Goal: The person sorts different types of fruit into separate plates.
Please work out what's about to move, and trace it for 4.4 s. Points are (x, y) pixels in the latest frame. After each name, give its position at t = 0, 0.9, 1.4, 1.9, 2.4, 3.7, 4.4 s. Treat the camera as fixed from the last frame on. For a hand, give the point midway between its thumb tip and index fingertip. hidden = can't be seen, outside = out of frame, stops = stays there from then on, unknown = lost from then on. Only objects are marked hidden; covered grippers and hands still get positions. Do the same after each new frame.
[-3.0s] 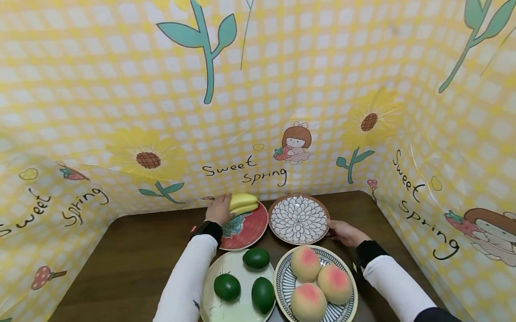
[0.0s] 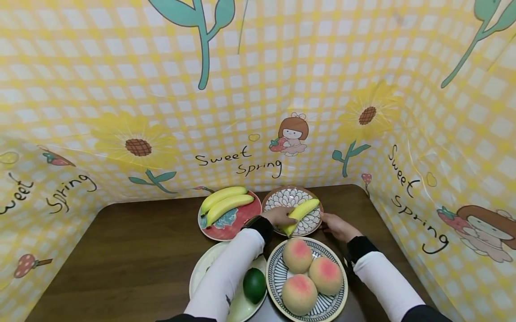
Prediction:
yellow banana: (227, 205) (230, 201) (231, 201) (235, 204) (239, 206) (286, 204) (293, 203)
left hand: (288, 213) (221, 200) (221, 202) (225, 205) (229, 208) (277, 204) (280, 206)

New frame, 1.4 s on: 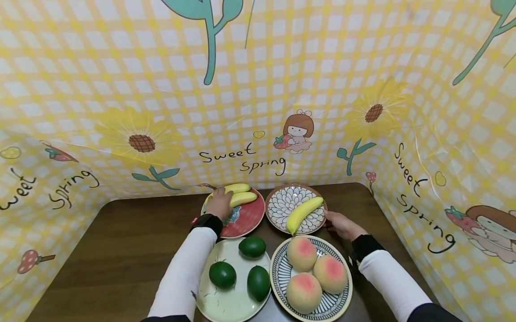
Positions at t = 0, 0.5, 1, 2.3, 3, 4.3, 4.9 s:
yellow banana: (235, 199) (239, 202) (243, 204) (290, 203) stops
yellow banana: (230, 189) (230, 189) (230, 189) (230, 189) (230, 189) (233, 199) (236, 198)
left hand: (224, 200) (228, 203) (233, 206) (281, 202) (284, 205) (221, 203) (224, 204)

